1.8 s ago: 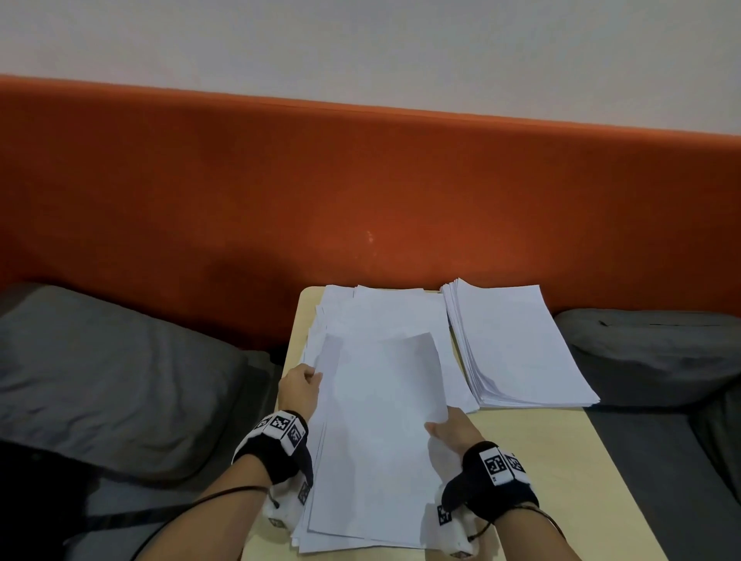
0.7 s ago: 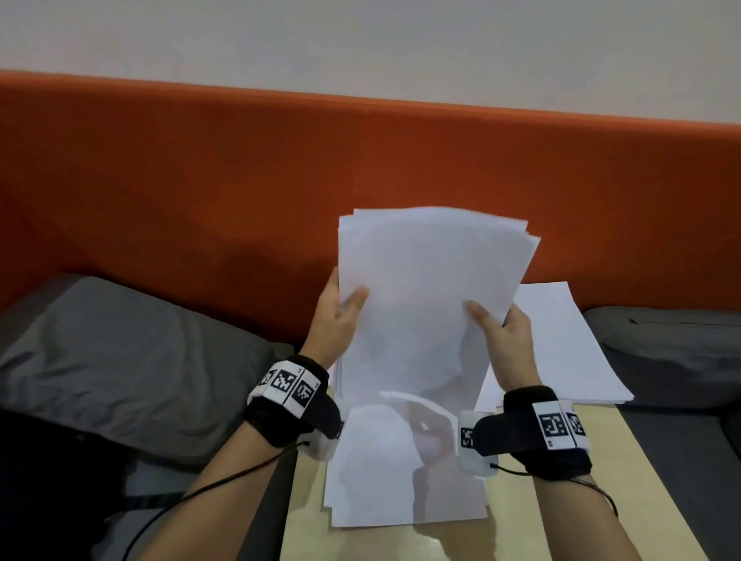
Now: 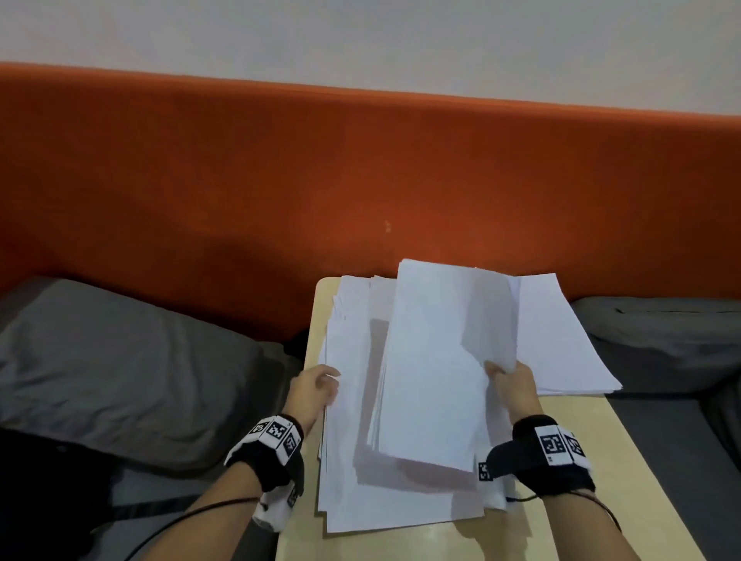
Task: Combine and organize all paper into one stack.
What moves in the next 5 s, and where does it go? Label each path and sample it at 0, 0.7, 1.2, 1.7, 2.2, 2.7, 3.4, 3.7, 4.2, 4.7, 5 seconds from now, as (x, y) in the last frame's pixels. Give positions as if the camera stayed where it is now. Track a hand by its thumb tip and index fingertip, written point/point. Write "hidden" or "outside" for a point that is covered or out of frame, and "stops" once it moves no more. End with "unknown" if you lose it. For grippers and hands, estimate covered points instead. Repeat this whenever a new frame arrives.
sheaf of white paper: (442, 364) (407, 413) (406, 415) (403, 417) (393, 419) (410, 304) (426, 363) (415, 400) (413, 404) (414, 363) (419, 275)
left hand: (327, 386)/(339, 380) (336, 360)/(333, 357) (345, 366)/(333, 336) (346, 358)/(337, 332) (364, 365)/(358, 354) (369, 280)/(369, 271) (336, 366)/(340, 358) (336, 370)/(334, 361) (340, 365)/(344, 365) (366, 337)/(368, 307) (356, 275)/(343, 252)
right hand: (487, 362)/(489, 360) (445, 401)/(453, 405) (445, 401)/(452, 405) (444, 401)/(452, 402) (431, 405)/(439, 408) (458, 304)/(453, 298) (468, 378)/(471, 377) (458, 401)/(459, 401) (457, 406)/(457, 410) (445, 362)/(459, 352) (467, 293)/(465, 285)

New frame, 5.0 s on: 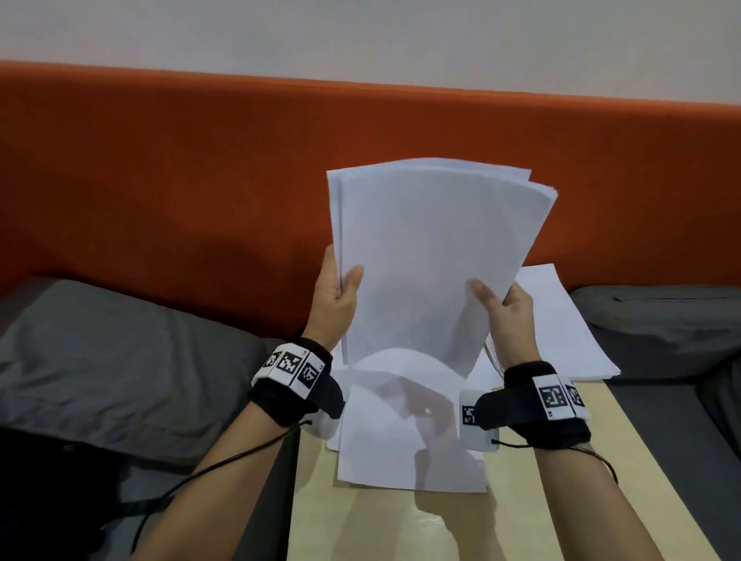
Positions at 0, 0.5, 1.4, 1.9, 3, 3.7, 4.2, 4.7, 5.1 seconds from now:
sheaf of white paper: (423, 266) (425, 326) (419, 390) (419, 389) (416, 388) (426, 312) (416, 321) (420, 406) (419, 402)
left hand: (360, 267)/(347, 245) (360, 348)/(366, 343) (349, 370)/(355, 373) (359, 376)/(344, 344) (358, 363)/(356, 358) (371, 297)/(360, 275) (362, 305)/(363, 292) (349, 365)/(348, 355) (354, 357)/(347, 340)
right hand: (470, 282)/(468, 275) (464, 342)/(464, 339) (460, 392)/(460, 396) (461, 395)/(462, 398) (455, 398)/(458, 401) (467, 316)/(466, 308) (457, 316)/(458, 316) (460, 381)/(466, 386) (460, 380)/(464, 384)

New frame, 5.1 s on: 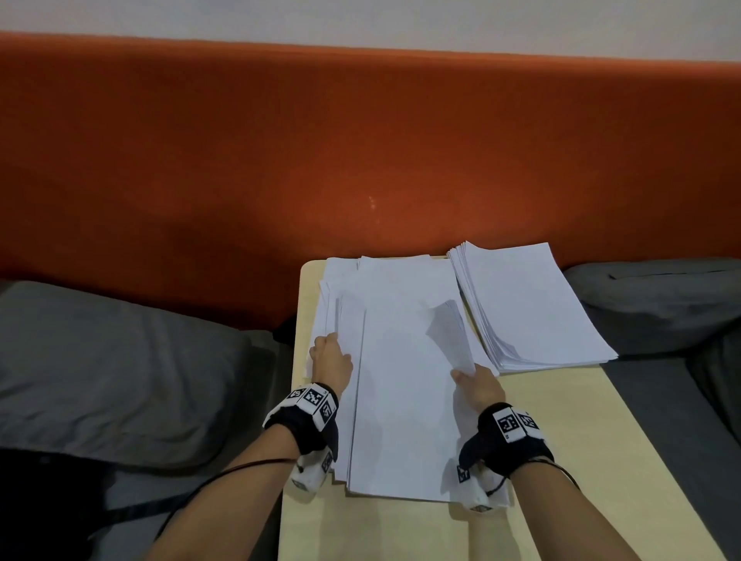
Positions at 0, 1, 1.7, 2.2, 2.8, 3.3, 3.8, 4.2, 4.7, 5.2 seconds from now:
sheaf of white paper: (412, 396) (412, 397) (409, 324) (396, 317) (407, 389) (406, 394) (409, 394) (410, 393) (407, 390) (408, 353)
left hand: (342, 353)/(334, 335) (354, 340)/(352, 349) (360, 302)/(358, 286) (328, 278)/(336, 268) (327, 362)/(334, 361) (336, 359)/(338, 350) (347, 351)/(333, 343) (346, 349)/(336, 341) (343, 310)/(343, 289) (360, 303)/(345, 297)
right hand: (453, 372)/(458, 375) (453, 372)/(459, 375) (451, 310)/(449, 307) (432, 314)/(435, 304) (447, 371)/(452, 376) (441, 372)/(451, 375) (441, 371)/(450, 373) (443, 372)/(451, 373) (441, 365)/(447, 366) (444, 332)/(450, 328)

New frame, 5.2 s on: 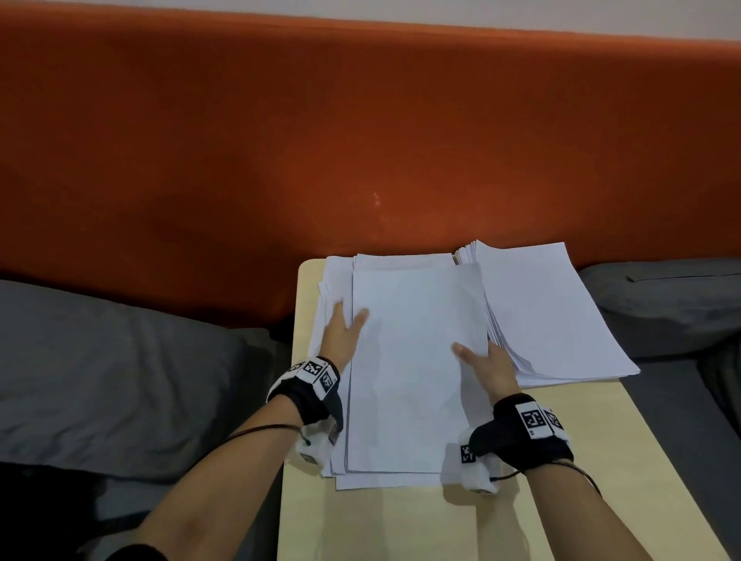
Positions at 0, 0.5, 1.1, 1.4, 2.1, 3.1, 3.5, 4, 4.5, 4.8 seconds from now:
sheaf of white paper: (415, 365) (435, 258) (430, 356) (422, 373) (422, 370) (423, 266) (414, 352) (412, 335) (438, 350) (410, 376)
left hand: (363, 311)/(347, 302) (370, 235)/(359, 203) (332, 332)/(332, 324) (344, 334)/(334, 322) (340, 338)/(351, 342) (344, 255)/(344, 239) (330, 272)/(334, 289) (348, 321)/(356, 299) (314, 355)/(320, 350) (326, 366)/(321, 370)
right hand: (454, 344)/(460, 338) (488, 264)/(489, 251) (472, 345)/(478, 353) (458, 360)/(467, 365) (458, 360)/(469, 363) (475, 271)/(475, 258) (474, 292)/(473, 293) (453, 351)/(453, 346) (483, 350)/(484, 347) (453, 372)/(457, 371)

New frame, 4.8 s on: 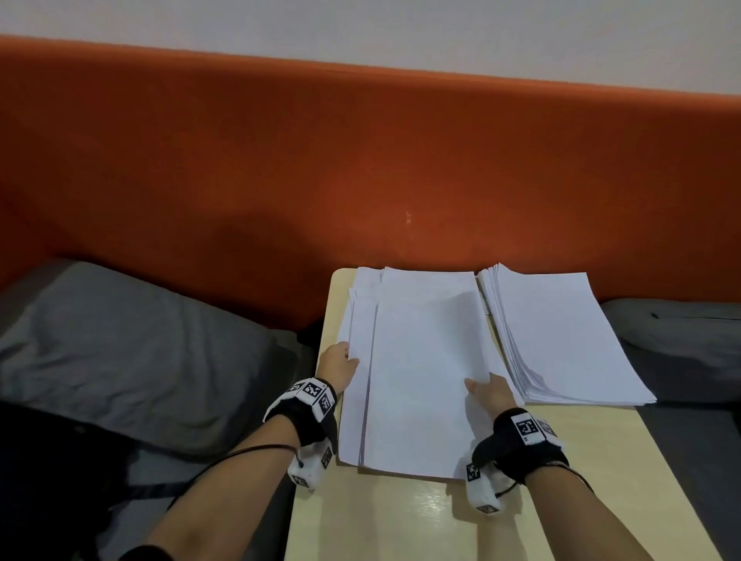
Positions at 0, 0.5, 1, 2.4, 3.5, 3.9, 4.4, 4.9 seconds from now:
sheaf of white paper: (426, 382) (423, 382) (424, 385) (417, 341) (450, 345) (440, 365) stops
left hand: (349, 361)/(345, 361) (351, 349)/(350, 352) (354, 359)/(349, 368) (352, 293)/(356, 280) (364, 356)/(368, 352) (375, 352)/(377, 346) (372, 344)/(370, 335) (376, 345)/(382, 348)
right hand: (468, 381)/(471, 382) (467, 382)/(472, 383) (465, 381)/(471, 383) (466, 328)/(464, 323) (492, 368)/(493, 366) (481, 378)/(486, 383) (479, 379)/(484, 384) (490, 374)/(493, 375)

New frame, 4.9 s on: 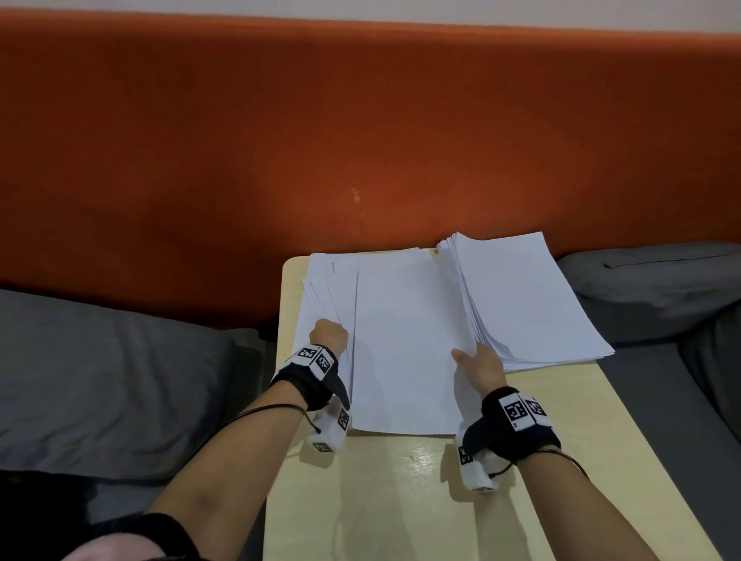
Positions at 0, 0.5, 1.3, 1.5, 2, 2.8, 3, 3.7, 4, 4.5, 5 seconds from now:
sheaf of white paper: (409, 347) (426, 340) (409, 352) (408, 352) (411, 352) (409, 296) (399, 289) (406, 351) (406, 333) (401, 313) (441, 344)
left hand: (339, 336)/(345, 338) (357, 336)/(346, 327) (337, 346)/(321, 326) (338, 346)/(323, 337) (333, 336)/(323, 351) (342, 298)/(346, 277) (318, 267)/(314, 246) (325, 262)/(332, 252) (347, 311)/(348, 291) (343, 381)/(347, 371) (331, 356)/(336, 349)
right hand: (456, 350)/(461, 350) (473, 342)/(473, 345) (454, 358)/(459, 358) (454, 357)/(458, 358) (453, 357)/(457, 358) (450, 305)/(451, 293) (450, 292)/(453, 281) (486, 271)/(478, 284) (446, 325)/(449, 314) (448, 329)/(449, 323) (484, 357)/(486, 355)

